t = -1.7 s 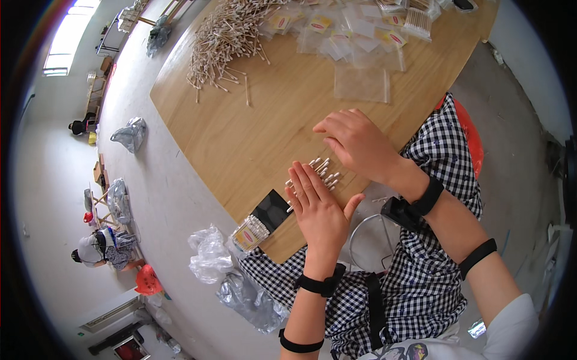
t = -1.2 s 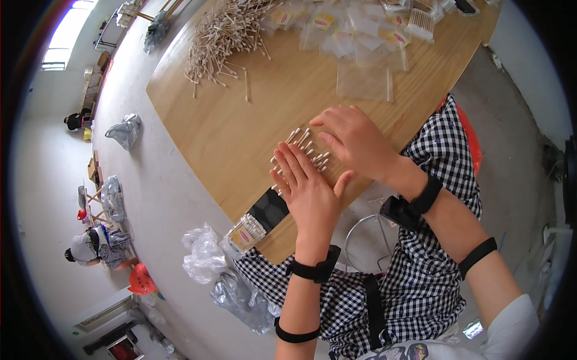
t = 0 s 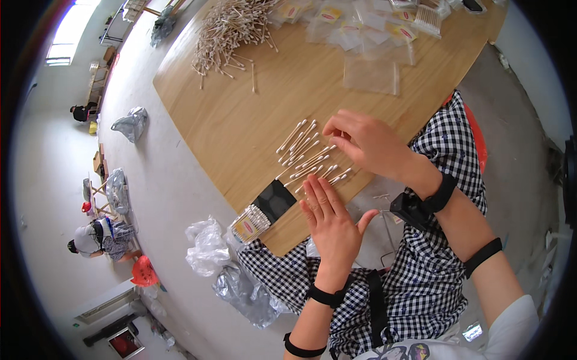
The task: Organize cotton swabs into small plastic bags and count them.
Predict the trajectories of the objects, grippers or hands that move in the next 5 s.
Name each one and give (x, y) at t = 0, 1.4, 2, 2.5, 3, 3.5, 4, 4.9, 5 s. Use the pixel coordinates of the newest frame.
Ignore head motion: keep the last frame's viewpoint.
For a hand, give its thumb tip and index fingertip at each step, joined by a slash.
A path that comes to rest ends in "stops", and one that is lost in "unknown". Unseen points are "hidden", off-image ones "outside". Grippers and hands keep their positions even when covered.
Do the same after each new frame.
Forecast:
row of cotton swabs: (309, 160) (302, 157) (305, 160) (293, 159) (317, 163) (317, 161) (306, 151) (310, 169) (310, 169)
left hand: (377, 210)/(321, 180) (241, 173)/(248, 144) (296, 173)/(261, 155) (368, 179)/(317, 156) (368, 173)/(325, 152) (363, 172)/(321, 152) (351, 166)/(295, 147) (247, 193)/(242, 171) (253, 185)/(246, 162)
right hand: (333, 142)/(335, 136) (305, 114)/(288, 114) (321, 127)/(307, 116) (303, 154)/(300, 148) (303, 158)/(302, 154) (291, 151)/(292, 150) (487, 130)/(485, 120) (335, 111)/(321, 102) (309, 120)/(302, 111)

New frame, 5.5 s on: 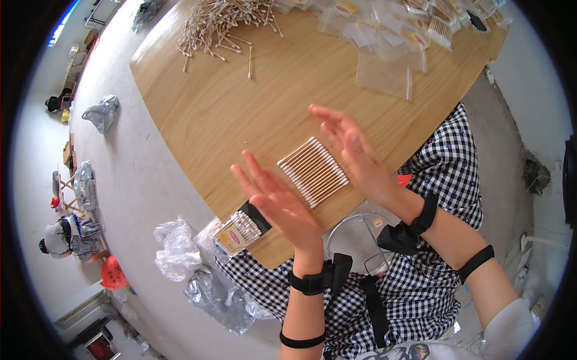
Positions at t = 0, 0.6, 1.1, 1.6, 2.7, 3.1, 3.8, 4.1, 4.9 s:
row of cotton swabs: (313, 172) (313, 172) (313, 172) (315, 163) (319, 157) (324, 157) (324, 159) (323, 160) hidden
left hand: (248, 201)/(238, 166) (341, 195)/(265, 171) (353, 191)/(273, 158) (353, 186)/(288, 150) (324, 175)/(288, 139) (358, 176)/(298, 141) (353, 177)/(295, 142) (353, 176)/(295, 141) unknown
right hand: (350, 128)/(316, 111) (359, 100)/(340, 101) (339, 149)/(334, 142) (338, 182)/(340, 178) (468, 127)/(469, 119) (352, 160)/(347, 162) (353, 161)/(348, 163) (351, 162)/(345, 164) (349, 159)/(343, 160)

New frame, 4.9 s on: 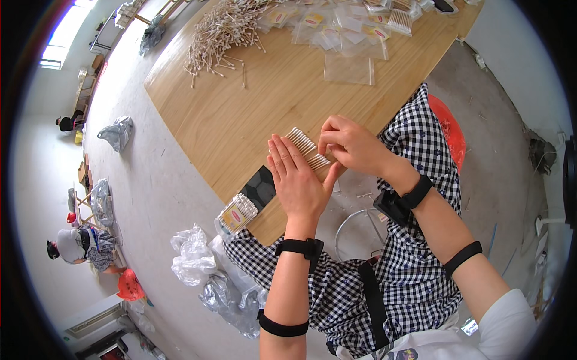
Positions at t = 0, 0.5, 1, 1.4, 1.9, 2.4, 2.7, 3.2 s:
row of cotton swabs: hidden hidden (314, 159) (315, 159) (314, 157) (317, 158) (302, 165) (308, 171)
small bunch of cotton swabs: hidden hidden (298, 138) (296, 137) (295, 136) (282, 133) (271, 126) (271, 126)
right hand: (331, 148)/(325, 149) (332, 145)/(322, 144) (323, 137)/(318, 138) (323, 137)/(317, 138) (320, 136)/(316, 138) (296, 131)/(297, 128) (308, 114)/(304, 100) (325, 135)/(310, 124)

